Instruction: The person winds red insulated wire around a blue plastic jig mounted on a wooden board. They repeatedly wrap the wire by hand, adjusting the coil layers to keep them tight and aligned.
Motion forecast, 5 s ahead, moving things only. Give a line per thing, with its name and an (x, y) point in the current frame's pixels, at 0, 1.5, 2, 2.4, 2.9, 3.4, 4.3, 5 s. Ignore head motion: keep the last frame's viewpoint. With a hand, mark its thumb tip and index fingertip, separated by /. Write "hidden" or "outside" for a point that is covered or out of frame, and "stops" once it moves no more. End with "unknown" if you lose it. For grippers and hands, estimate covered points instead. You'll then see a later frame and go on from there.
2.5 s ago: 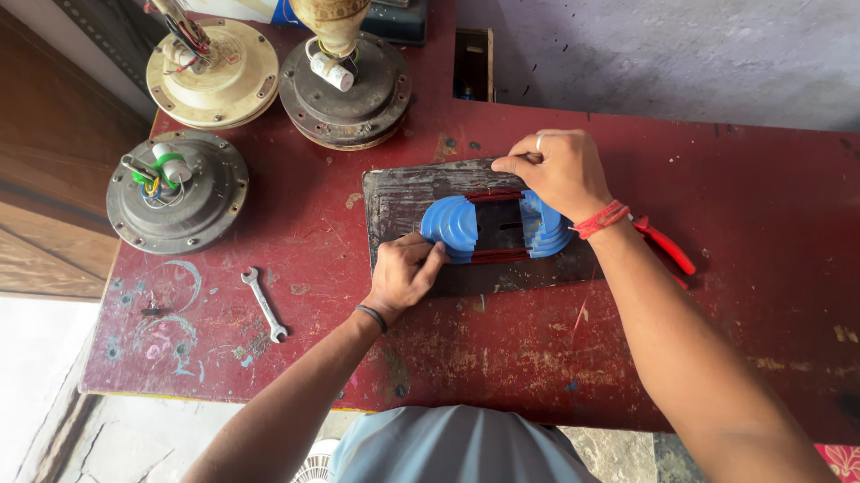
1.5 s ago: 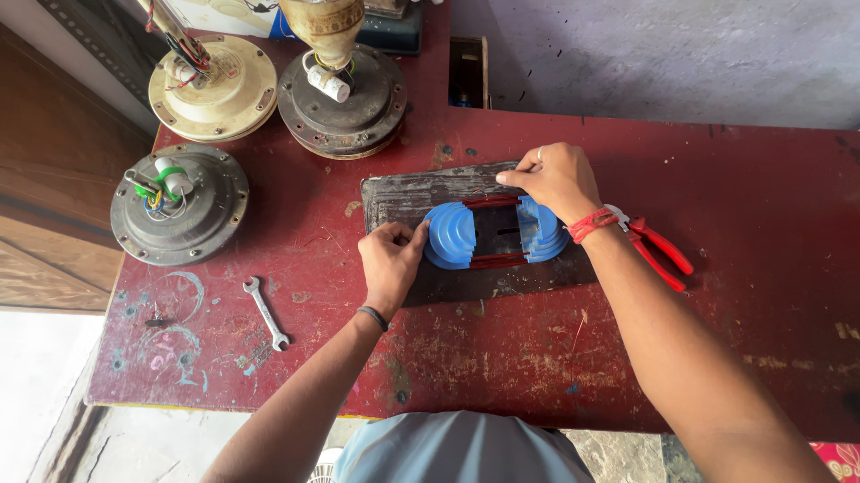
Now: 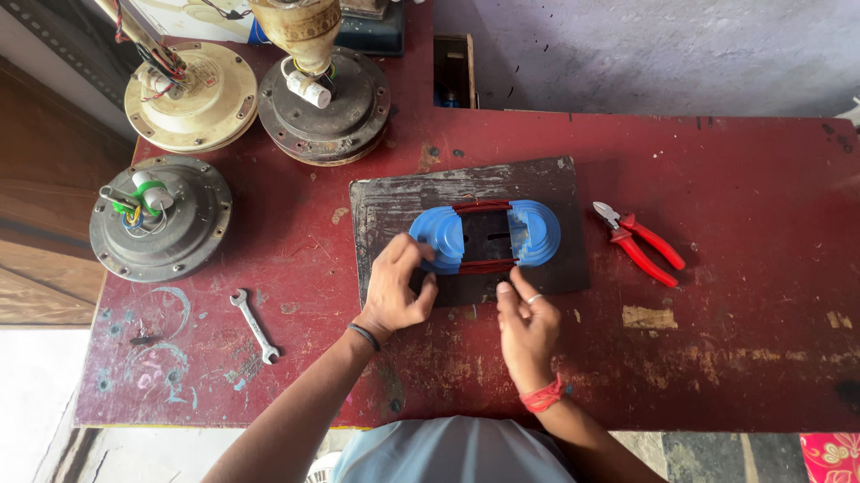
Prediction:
left hand: (428, 282)/(428, 257) (426, 270)/(405, 232) (413, 259)/(400, 247) (408, 249)/(401, 241) (408, 244)/(411, 233) (426, 272)/(423, 221) (465, 282)/(422, 218) (446, 292)/(432, 213)
right hand: (503, 290)/(511, 267) (552, 285)/(538, 295) (480, 218)/(478, 212) (464, 164)/(475, 159) (517, 196)/(524, 190) (564, 241)/(563, 232) (477, 298)/(498, 269) (439, 352)/(441, 309)

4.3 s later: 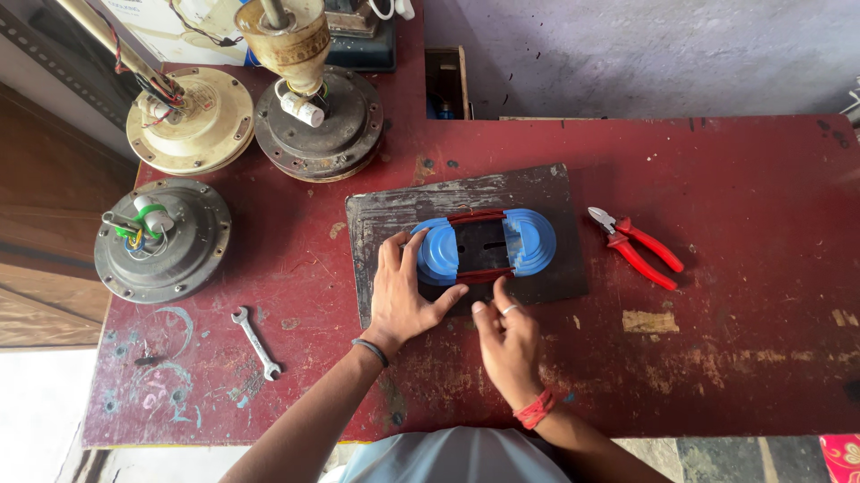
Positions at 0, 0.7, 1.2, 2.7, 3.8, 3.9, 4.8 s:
red insulated wire: (484, 275) (484, 280) (478, 284) (462, 282) (472, 292) stops
left hand: (465, 289)/(420, 228) (447, 300)/(429, 223) (436, 290)/(429, 234) (434, 284)/(429, 287) (406, 253)/(397, 261) (407, 251)/(394, 258) (429, 285)/(426, 224)
right hand: (478, 305)/(499, 275) (442, 361)/(443, 317) (456, 346)/(453, 328) (483, 302)/(475, 314) (453, 210)/(466, 204) (455, 215)/(468, 209) (529, 226)/(530, 219)

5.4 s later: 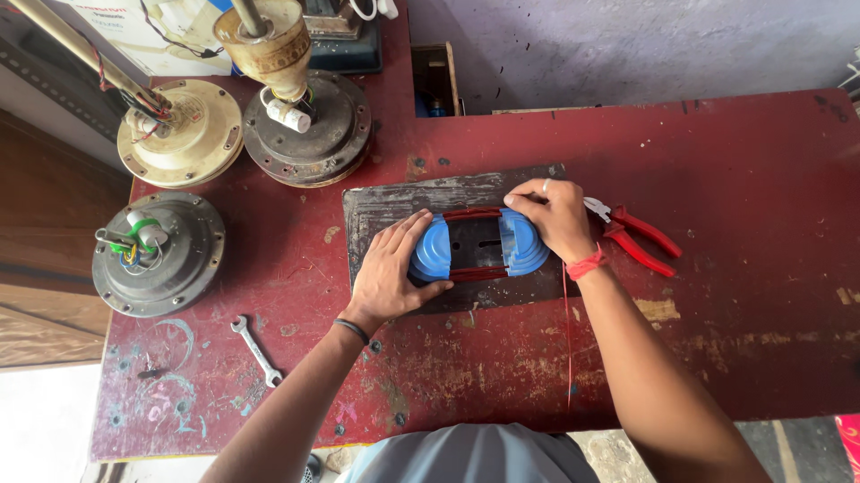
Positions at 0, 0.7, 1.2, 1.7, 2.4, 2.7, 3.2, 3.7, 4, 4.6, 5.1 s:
left hand: (449, 287)/(427, 212) (450, 288)/(425, 214) (428, 282)/(413, 233) (428, 289)/(422, 274) (432, 283)/(418, 279) (430, 284)/(415, 277) (410, 274)/(393, 250) (398, 256)/(389, 249) (399, 250)/(386, 248) (401, 248)/(396, 244) (447, 290)/(421, 219)
right hand: (510, 201)/(511, 197) (550, 232)/(549, 231) (510, 285)/(522, 261) (438, 325)/(449, 289) (403, 340)/(409, 292) (408, 341)/(418, 293) (488, 297)/(474, 304) (456, 190)/(458, 184) (466, 187)/(484, 178) (497, 197)/(509, 192) (542, 214)/(548, 216)

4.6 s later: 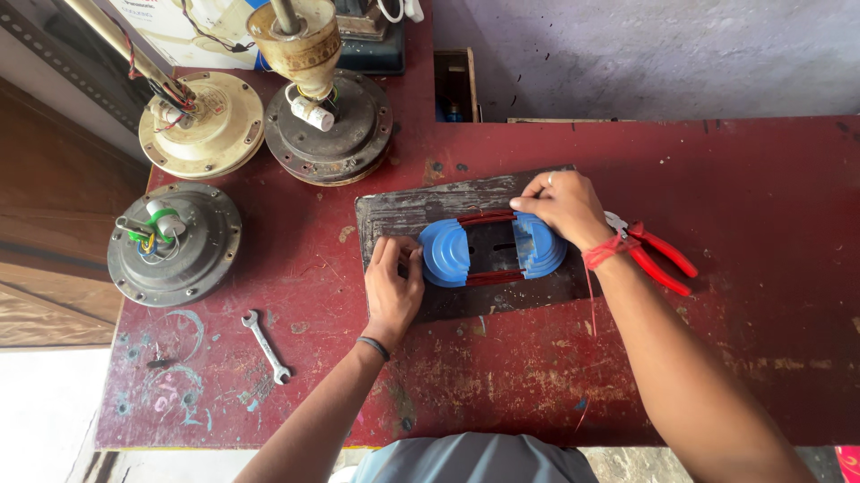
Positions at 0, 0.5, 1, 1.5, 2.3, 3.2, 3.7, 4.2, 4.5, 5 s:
left hand: (418, 251)/(414, 246) (463, 296)/(442, 224) (473, 291)/(439, 221) (470, 293)/(438, 223) (455, 291)/(457, 277) (449, 290)/(431, 283) (440, 283)/(422, 253) (424, 266)/(413, 259) (420, 260)/(413, 254) (430, 280)/(428, 239)
right hand: (516, 205)/(528, 201) (560, 225)/(565, 227) (567, 264)/(571, 247) (525, 302)/(539, 277) (465, 326)/(485, 288) (462, 346)/(451, 321) (524, 270)/(523, 266) (478, 202)/(483, 197) (476, 201)/(497, 194) (533, 217)/(540, 215)

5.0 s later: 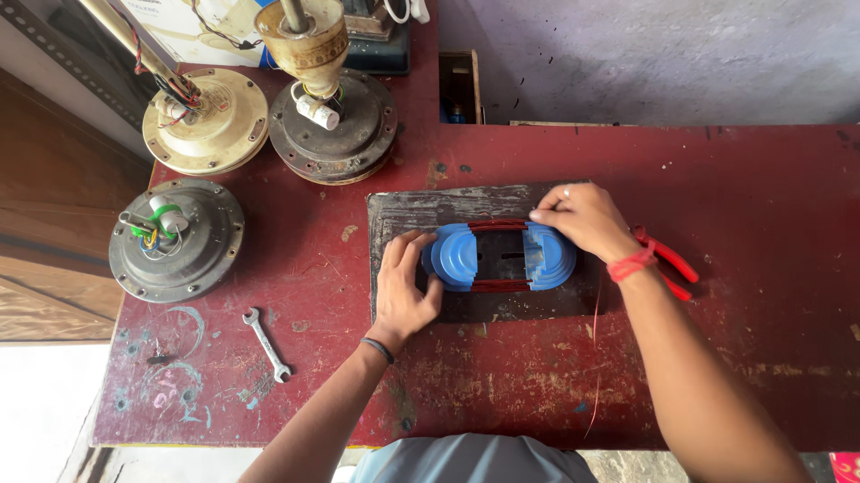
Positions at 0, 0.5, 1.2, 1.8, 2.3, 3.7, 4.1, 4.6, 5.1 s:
left hand: (433, 277)/(431, 236) (474, 290)/(447, 222) (477, 292)/(447, 222) (442, 310)/(462, 296) (460, 313)/(450, 308) (450, 283)/(444, 295) (432, 264)/(437, 286) (428, 240)/(407, 247) (423, 262)/(424, 233)
right hand: (535, 216)/(542, 214) (577, 244)/(573, 236) (509, 309)/(520, 283) (435, 350)/(445, 305) (489, 351)/(478, 344) (459, 188)/(465, 179) (465, 194)/(476, 187) (479, 197)/(496, 190) (550, 227)/(558, 222)

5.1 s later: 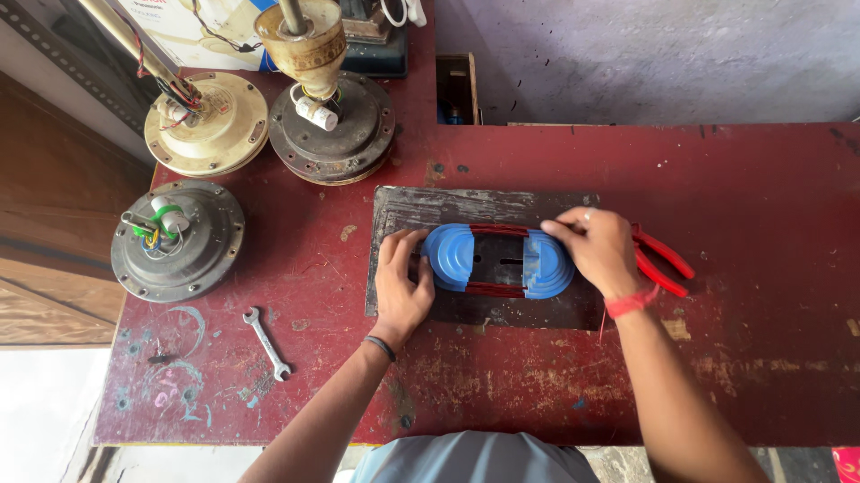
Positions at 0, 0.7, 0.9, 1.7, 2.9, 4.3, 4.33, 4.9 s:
left hand: (422, 260)/(423, 231) (473, 292)/(452, 218) (472, 292)/(453, 218) (469, 291)/(451, 220) (461, 305)/(473, 289) (456, 298)/(448, 296) (455, 298)/(448, 296) (448, 282)/(441, 272)
right hand: (548, 227)/(556, 222) (559, 212)/(565, 210) (564, 219)/(572, 219) (562, 276)/(568, 260) (440, 353)/(457, 298) (425, 353)/(488, 292) (427, 356)/(483, 297) (448, 358)/(438, 333)

